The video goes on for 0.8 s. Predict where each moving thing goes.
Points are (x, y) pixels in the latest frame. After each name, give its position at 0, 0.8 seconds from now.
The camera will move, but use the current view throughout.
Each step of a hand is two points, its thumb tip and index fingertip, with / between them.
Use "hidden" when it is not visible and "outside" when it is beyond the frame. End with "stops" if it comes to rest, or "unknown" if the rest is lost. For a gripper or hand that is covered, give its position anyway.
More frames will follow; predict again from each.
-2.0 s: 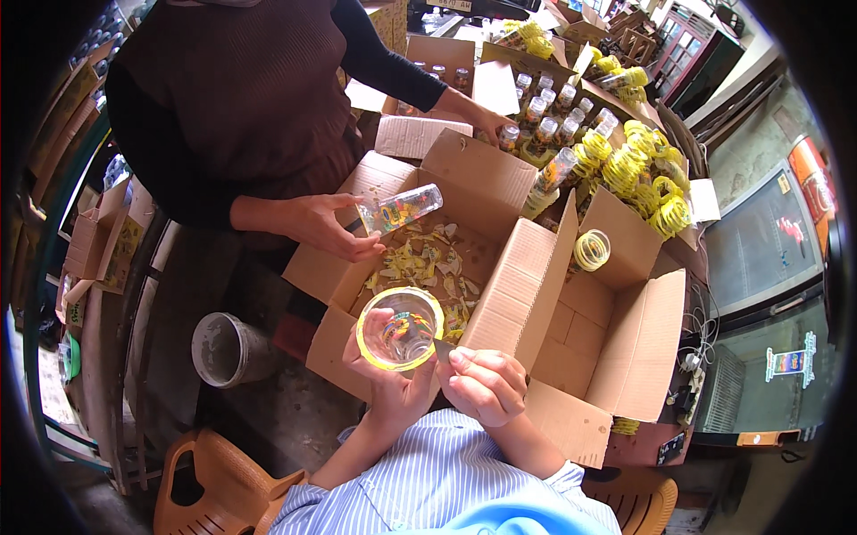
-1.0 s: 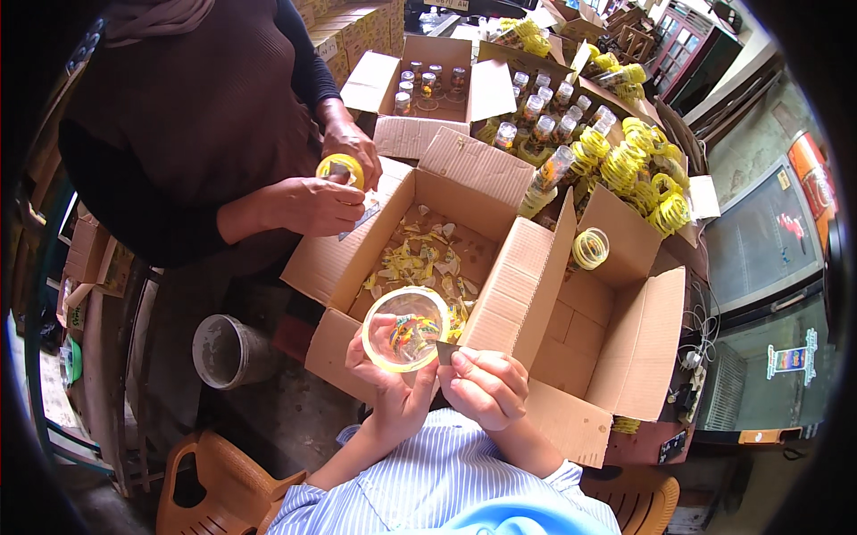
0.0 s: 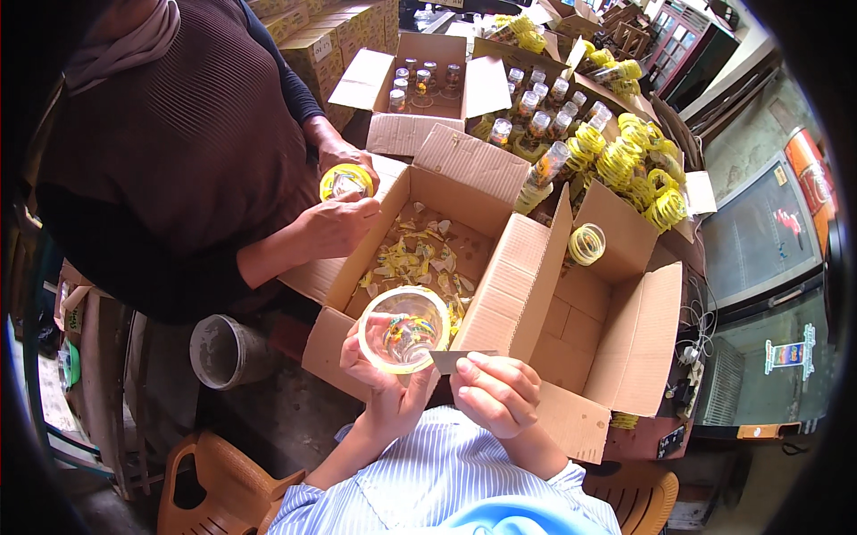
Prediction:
right hand: (451, 380)/(462, 386) (466, 380)/(476, 396)

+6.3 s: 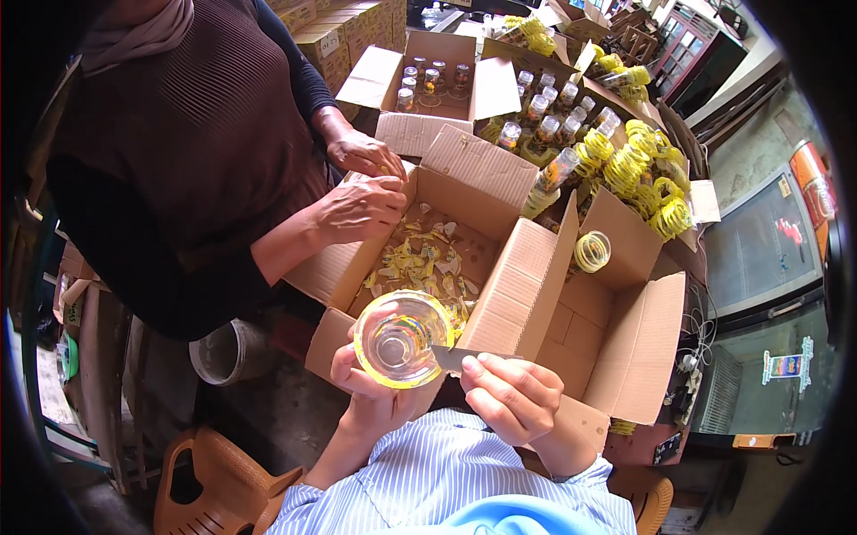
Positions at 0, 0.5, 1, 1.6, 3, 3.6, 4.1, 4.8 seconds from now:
flat metal cutter blade: (463, 358) (457, 352) (453, 339) (463, 353) (464, 342) (470, 335) (457, 342) (461, 338)
right hand: (471, 380)/(476, 390) (473, 375)/(474, 382) (465, 360)/(471, 373) (473, 369)/(485, 384) (478, 363)/(482, 375) (478, 345)/(492, 362) (463, 359)/(475, 372) (470, 357)/(478, 369)

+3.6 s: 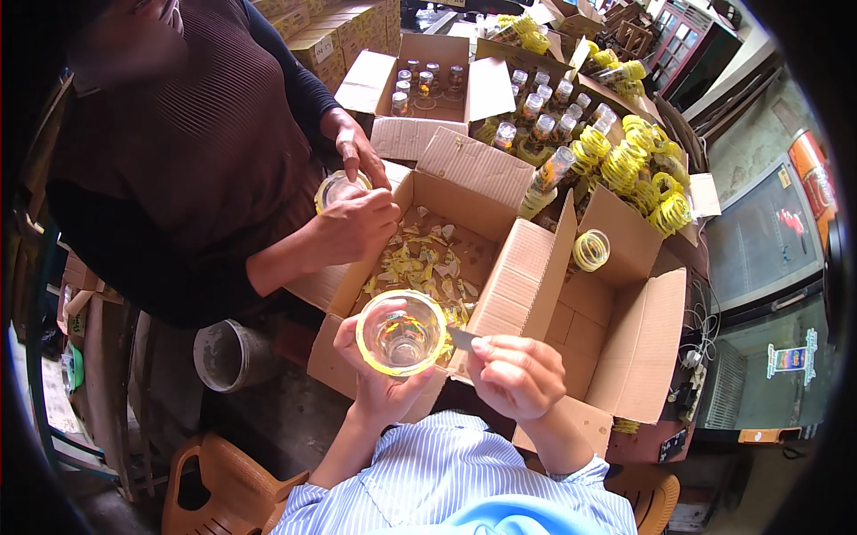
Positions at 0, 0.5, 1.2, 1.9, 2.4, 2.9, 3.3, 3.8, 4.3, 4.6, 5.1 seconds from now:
clear plastic cup with yellow rim: (400, 334) (403, 336) (410, 340) (412, 340) stops
flat metal cutter blade: (465, 340) (452, 347) (457, 343) (458, 353) (458, 346) (462, 355) (463, 351) (469, 362) (469, 363) (468, 362) (466, 353)
left hand: (433, 361)/(367, 318) (436, 360)/(372, 313) (441, 363)/(383, 316) (443, 367)/(385, 314) (446, 369)/(392, 316) (446, 370)/(394, 313) (447, 374)/(399, 311) (444, 373)/(402, 308) stops
right hand: (473, 350)/(487, 366) (458, 364)/(471, 377) (465, 361)/(474, 373) (462, 368)/(473, 381) (460, 365)/(473, 378) (466, 368)/(479, 383) (465, 366)/(482, 387) (470, 381)/(485, 391) (476, 382)/(483, 394) (478, 379)/(491, 395) (481, 379)/(486, 384)

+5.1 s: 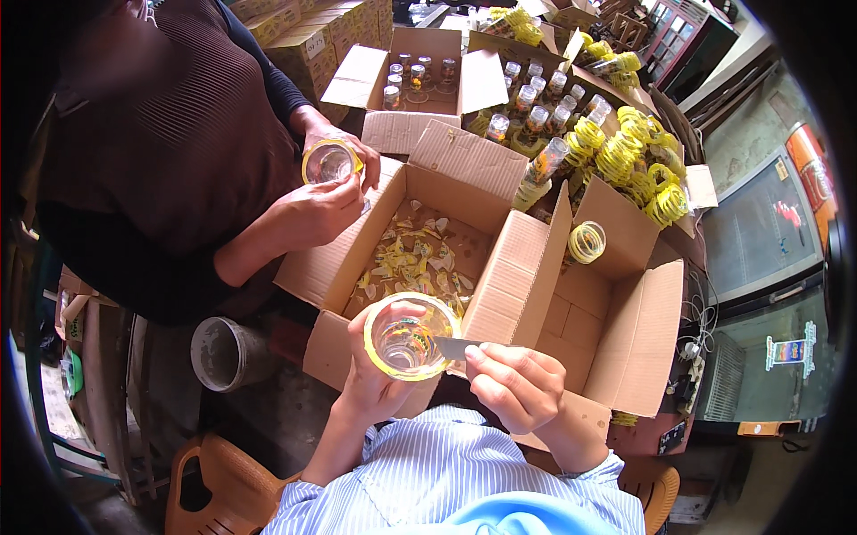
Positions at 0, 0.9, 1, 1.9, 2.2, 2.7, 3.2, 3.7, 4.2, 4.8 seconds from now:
clear plastic cup with yellow rim: (411, 337) (413, 343) (416, 346) (410, 343) (413, 344) (405, 351) (380, 350) (388, 355) (398, 341) (395, 340)
flat metal cutter blade: (459, 349) (459, 353) (458, 346) (457, 355) (461, 355) (460, 327) (472, 329) (465, 339) stops
left hand: (433, 365)/(391, 305) (430, 370)/(392, 310) (431, 372)/(396, 313) (432, 372)/(390, 309) (430, 368)/(391, 312) (432, 375)/(379, 320) (414, 378)/(357, 320) (410, 387)/(366, 319) (404, 373)/(395, 306) (392, 357)/(399, 302)
right hand: (475, 375)/(480, 380) (471, 374)/(478, 381) (472, 373)/(478, 379) (468, 374)/(482, 388) (476, 378)/(481, 381) (468, 339)/(473, 328) (476, 338)/(483, 326) (452, 366)/(453, 345) (438, 365)/(431, 358) (440, 335)/(441, 330)

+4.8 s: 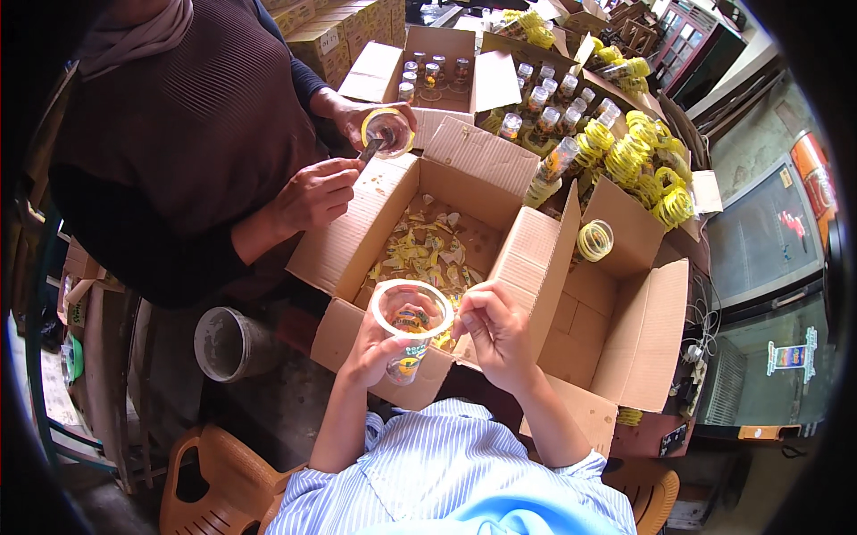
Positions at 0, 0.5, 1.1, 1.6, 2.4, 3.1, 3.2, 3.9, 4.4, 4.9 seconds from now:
clear plastic cup with yellow rim: (410, 325) (404, 318) (399, 309) (398, 311) (402, 316) (407, 318) (407, 318) (399, 324) (414, 301) (412, 297)
left hand: (407, 341)/(414, 288) (414, 336)/(408, 281) (405, 323)/(398, 278) (414, 336)/(395, 277) (428, 349)/(400, 288) (431, 345)/(408, 287) (431, 346)/(409, 287) (422, 359)/(405, 293) (430, 322)/(415, 274) (435, 313)/(398, 270)
right hand: (455, 320)/(456, 314) (435, 328)/(430, 322) (466, 293)/(469, 292) (445, 318)/(446, 308) (445, 318)/(446, 305) (448, 333)/(446, 323) (448, 332)/(447, 323) (454, 322)/(455, 312) (449, 322)/(450, 311) (442, 323)/(446, 312)

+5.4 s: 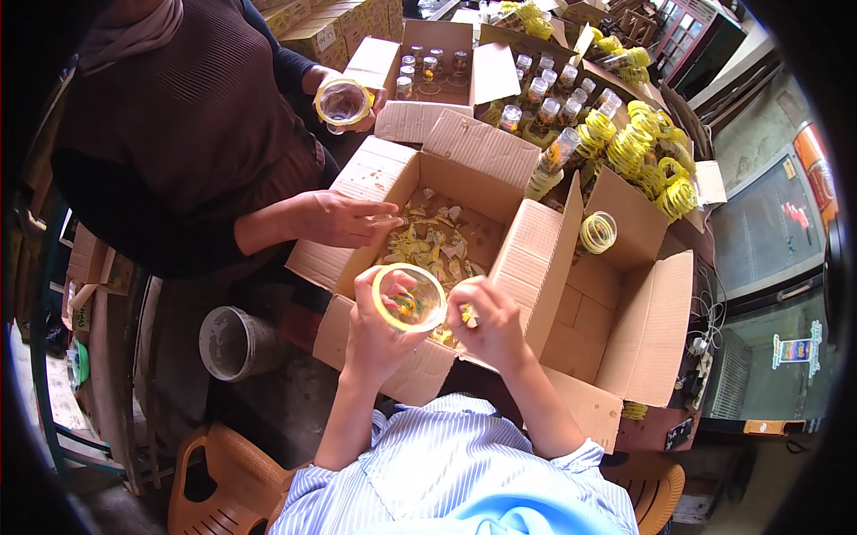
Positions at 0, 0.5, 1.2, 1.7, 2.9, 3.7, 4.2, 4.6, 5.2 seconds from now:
clear plastic cup with yellow rim: (408, 300) (408, 294) (412, 311) (401, 312) (413, 309) (414, 306) (357, 298) (358, 302) (388, 313)
left hand: (438, 317)/(391, 269) (438, 314)/(394, 265) (442, 330)/(396, 279) (432, 328)/(386, 275) (443, 333)/(402, 275) (440, 324)/(400, 274) (389, 310)/(341, 272) (388, 315)/(343, 276) (420, 335)/(376, 276)
right hand: (450, 308)/(454, 299) (442, 322)/(445, 308) (447, 338)/(447, 328) (469, 304)/(471, 302) (447, 336)/(445, 326) (441, 340)/(439, 334) (426, 334)/(417, 299) (446, 317)/(436, 288) (432, 341)/(426, 335)

